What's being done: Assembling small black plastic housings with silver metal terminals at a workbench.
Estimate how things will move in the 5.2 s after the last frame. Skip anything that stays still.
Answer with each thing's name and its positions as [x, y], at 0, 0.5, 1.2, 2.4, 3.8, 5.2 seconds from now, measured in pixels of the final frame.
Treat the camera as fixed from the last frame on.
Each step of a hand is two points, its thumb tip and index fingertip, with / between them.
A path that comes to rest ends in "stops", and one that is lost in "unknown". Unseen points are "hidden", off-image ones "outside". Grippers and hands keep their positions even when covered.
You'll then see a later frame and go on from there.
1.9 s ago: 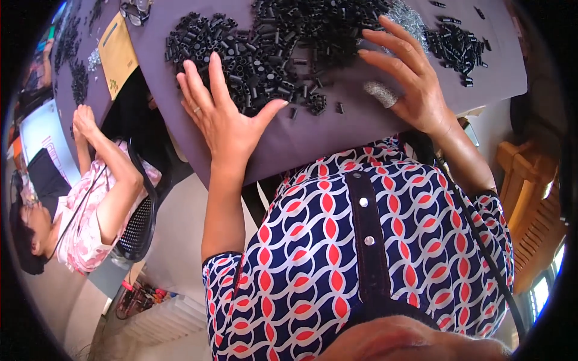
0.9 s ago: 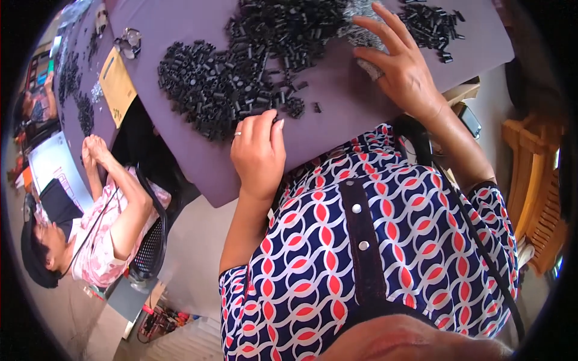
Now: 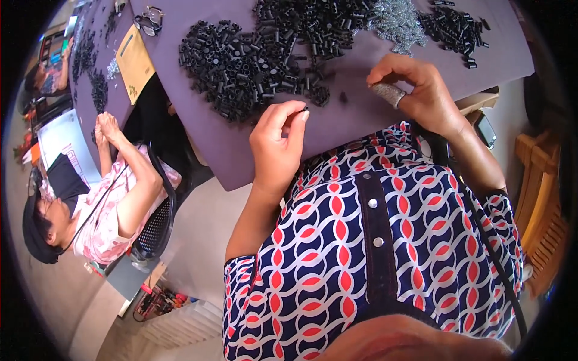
black plastic housing: hidden hidden [297, 86] [340, 108] [310, 104] [345, 120]
left hand: [304, 112]/[303, 103] [294, 105]/[291, 92] [300, 89]/[295, 82] [337, 113]/[338, 102] [298, 100]/[313, 108] [337, 107]/[339, 130]
right hand: [385, 92]/[375, 81] [407, 87]/[395, 73] [405, 86]/[392, 71] [370, 113]/[353, 99] [352, 85]/[339, 74] [382, 121]/[358, 115]

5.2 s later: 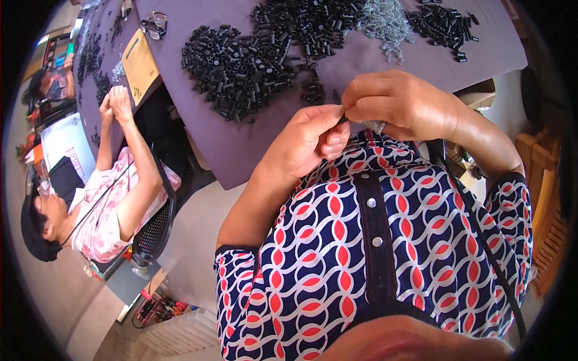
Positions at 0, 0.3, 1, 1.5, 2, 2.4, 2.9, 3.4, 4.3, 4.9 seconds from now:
black plastic housing: [343, 117] [335, 98] [346, 110] [339, 97] [349, 107] hidden hidden hidden hidden hidden
black plastic housing: hidden hidden hidden hidden hidden hidden hidden hidden [318, 100] [337, 93]
left hand: [336, 105]/[338, 128] [330, 96]/[338, 107] [338, 105]/[347, 120] [330, 96]/[340, 97] [340, 105]/[352, 105] [306, 91]/[309, 83] [304, 94]/[305, 82] [303, 90]/[305, 81] [312, 103]/[317, 86] [328, 93]/[329, 85]
right hand: [380, 118]/[356, 112] [369, 92]/[350, 70] [360, 118]/[355, 102] [349, 110]/[345, 82] [351, 116]/[356, 96] [392, 78]/[389, 47] [417, 67]/[412, 42] [415, 80]/[396, 62] [398, 80]/[393, 69] [362, 102]/[356, 92]

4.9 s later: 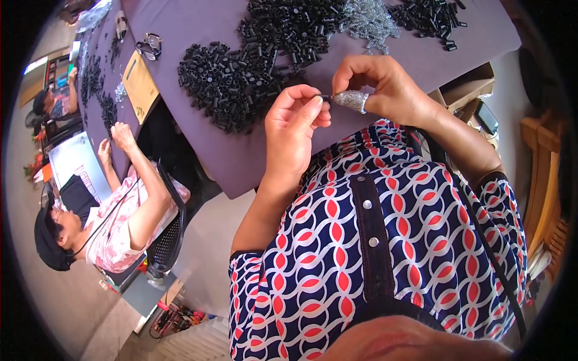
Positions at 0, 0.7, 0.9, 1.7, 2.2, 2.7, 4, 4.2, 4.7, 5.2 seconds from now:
small black plastic insert: [325, 99] [325, 99] [325, 99] hidden hidden [318, 115] [322, 115] [322, 115] hidden hidden
black plastic housing: [324, 98] [338, 139] [332, 135] [283, 125] [296, 119] [311, 119] [328, 142] [318, 122] [324, 126] hidden
left hand: [315, 99]/[316, 92] [332, 140]/[335, 133] [327, 139]/[335, 134] [280, 131]/[282, 124] [293, 124]/[295, 116] [309, 124]/[309, 114] [321, 141]/[330, 142] [317, 128]/[321, 126] [325, 131]/[325, 124] [327, 127]/[329, 120]
right hand: [349, 104]/[342, 96] [361, 132]/[343, 129] [355, 134]/[336, 129] [293, 90]/[286, 86] [341, 104]/[327, 97] [355, 117]/[322, 112] [355, 129]/[327, 132] [351, 110]/[311, 87] [343, 126]/[333, 115] [340, 124]/[335, 113]

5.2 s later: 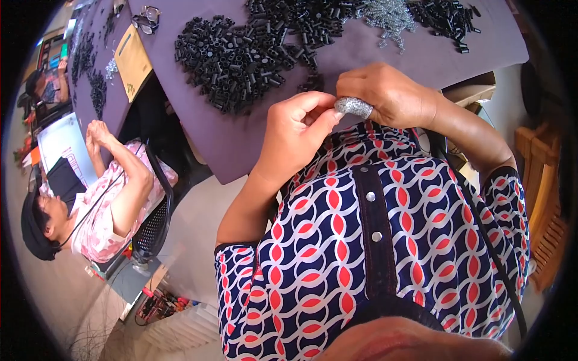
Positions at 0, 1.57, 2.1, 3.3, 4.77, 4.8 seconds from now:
left hand: [336, 113]/[338, 106] [339, 108]/[338, 108] [334, 105]/[341, 104] [277, 66]/[273, 51] [318, 102]/[323, 87] [318, 102]/[324, 86]
right hand: [350, 112]/[345, 99] [341, 116]/[332, 87] [339, 123]/[340, 96] [439, 49]/[433, 18] [403, 69]/[391, 56] [398, 70]/[387, 58]

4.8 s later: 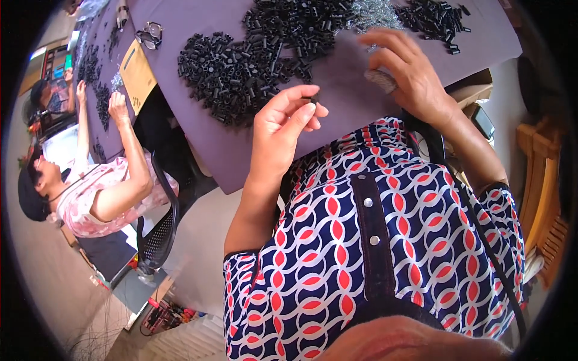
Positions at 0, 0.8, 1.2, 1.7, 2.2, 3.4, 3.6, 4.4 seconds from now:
black plastic housing: [314, 99] [324, 101] [328, 112] [289, 105] [288, 105] [319, 95] [323, 93] [339, 112]
left hand: [311, 106]/[316, 92] [314, 104]/[315, 95] [324, 114]/[330, 108] [281, 107]/[289, 103] [279, 107]/[289, 104] [309, 97]/[318, 95] [314, 95]/[323, 93] [330, 111]/[334, 107]
right hand: [389, 73]/[375, 61] [345, 103]/[337, 94] [358, 111]/[336, 103] [341, 79]/[318, 72] [349, 79]/[324, 73] [340, 88]/[328, 83] [344, 89]/[334, 85] [374, 118]/[353, 107]

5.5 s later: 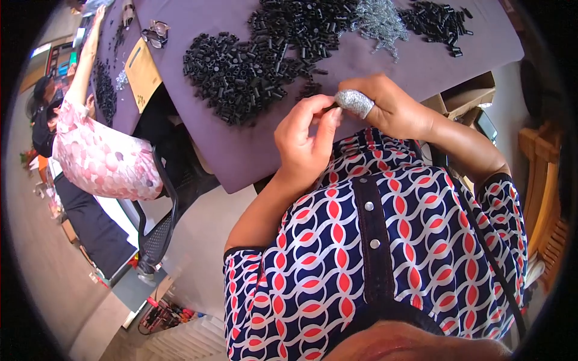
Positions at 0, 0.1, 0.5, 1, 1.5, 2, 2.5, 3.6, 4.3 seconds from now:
black plastic housing: [331, 106] [332, 104] [332, 87] [339, 87] [340, 96] hidden hidden hidden hidden
left hand: [334, 109]/[331, 100] [332, 104]/[328, 95] [327, 89]/[329, 86] [329, 91]/[333, 86] [331, 97]/[340, 94] [341, 110]/[349, 113] [283, 58]/[276, 52] [315, 103]/[310, 95] [317, 96]/[317, 82]
right hand: [343, 106]/[344, 107] [342, 101]/[346, 110] [342, 89]/[348, 84] [336, 103]/[340, 76] [339, 114]/[337, 88] [341, 129]/[347, 107] [409, 57]/[413, 22] [361, 96]/[350, 81] [344, 96]/[339, 88]

